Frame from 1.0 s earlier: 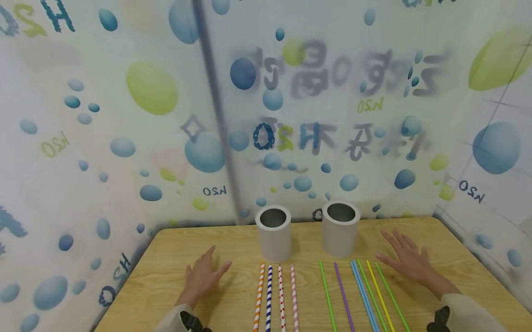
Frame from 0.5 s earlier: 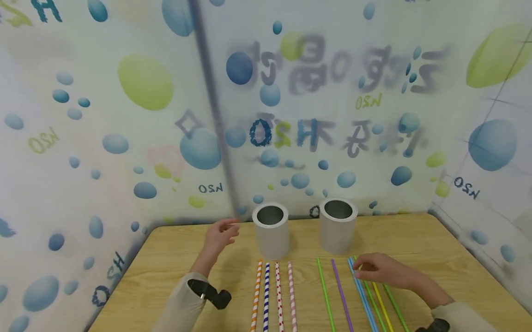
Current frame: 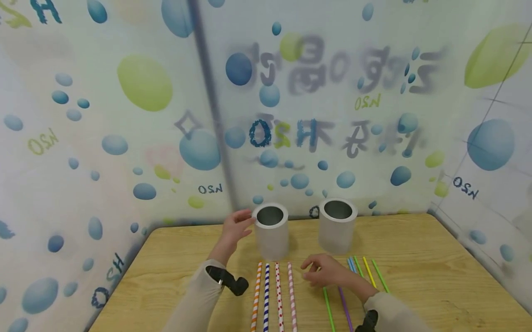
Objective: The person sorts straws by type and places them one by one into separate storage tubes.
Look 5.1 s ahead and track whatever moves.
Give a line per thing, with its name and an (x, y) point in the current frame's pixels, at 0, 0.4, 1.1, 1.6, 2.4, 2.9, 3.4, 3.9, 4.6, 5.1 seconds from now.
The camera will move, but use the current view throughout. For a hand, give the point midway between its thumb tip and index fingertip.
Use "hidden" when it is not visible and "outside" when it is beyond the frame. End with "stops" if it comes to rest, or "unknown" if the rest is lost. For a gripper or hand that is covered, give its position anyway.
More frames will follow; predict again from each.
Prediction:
pink and white striped straw: (292, 298) (292, 298) (292, 298) (292, 299) (295, 299) (297, 286) (298, 252) (296, 220) (282, 186) (276, 189)
right hand: (299, 273) (289, 273) (285, 274) (284, 274) (286, 273) (287, 250) (291, 220) (292, 190) (279, 159) (273, 161)

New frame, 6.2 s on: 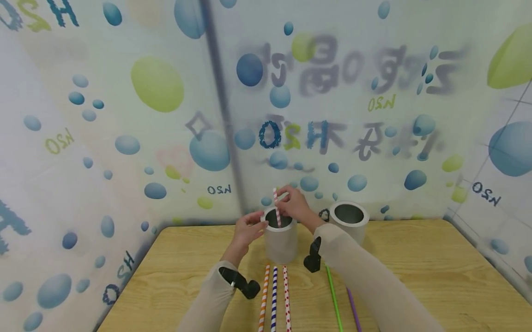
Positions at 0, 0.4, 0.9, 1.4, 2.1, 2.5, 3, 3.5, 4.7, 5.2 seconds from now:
right hand: (272, 200) (270, 206) (269, 208) (270, 208) (272, 212) (278, 230) (281, 250) (285, 268) (281, 275) (280, 276)

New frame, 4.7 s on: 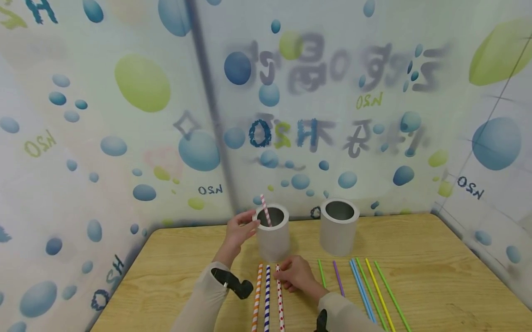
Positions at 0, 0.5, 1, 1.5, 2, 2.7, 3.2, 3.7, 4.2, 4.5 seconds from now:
white straw with red hearts: (280, 300) (280, 300) (282, 300) (282, 300) (284, 301) (289, 293) (294, 280) (293, 253) (284, 222) (282, 210)
right hand: (273, 274) (273, 274) (273, 275) (275, 275) (275, 275) (280, 260) (285, 243) (284, 219) (279, 190) (279, 179)

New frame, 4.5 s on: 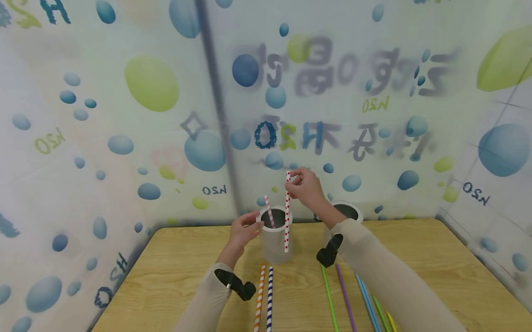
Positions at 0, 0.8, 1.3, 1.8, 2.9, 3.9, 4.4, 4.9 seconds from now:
white straw with red hearts: (288, 211) (285, 191) (282, 196) (280, 209) (274, 215) stops
right hand: (284, 180) (283, 161) (280, 168) (273, 188) (268, 203) (268, 205) (268, 204) (268, 214)

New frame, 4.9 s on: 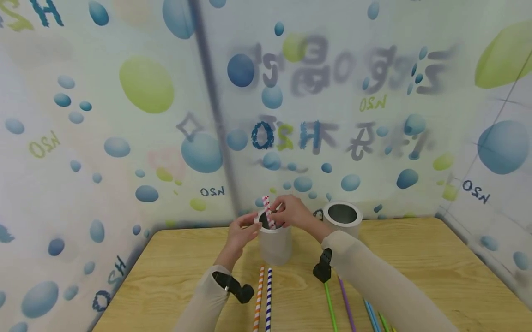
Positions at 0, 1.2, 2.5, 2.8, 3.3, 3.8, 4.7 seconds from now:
right hand: (266, 215) (272, 257) (267, 275) stops

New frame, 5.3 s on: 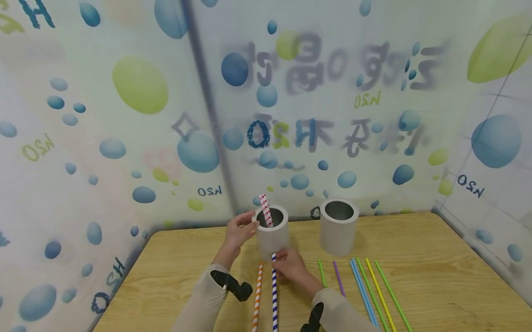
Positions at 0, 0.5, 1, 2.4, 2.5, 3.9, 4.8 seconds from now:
blue and white striped straw: (274, 296) (274, 288) (277, 275) (277, 201) (278, 196) (276, 211) (273, 215)
right hand: (269, 262) (270, 251) (275, 236) (276, 169) (277, 165) (270, 193) (267, 201)

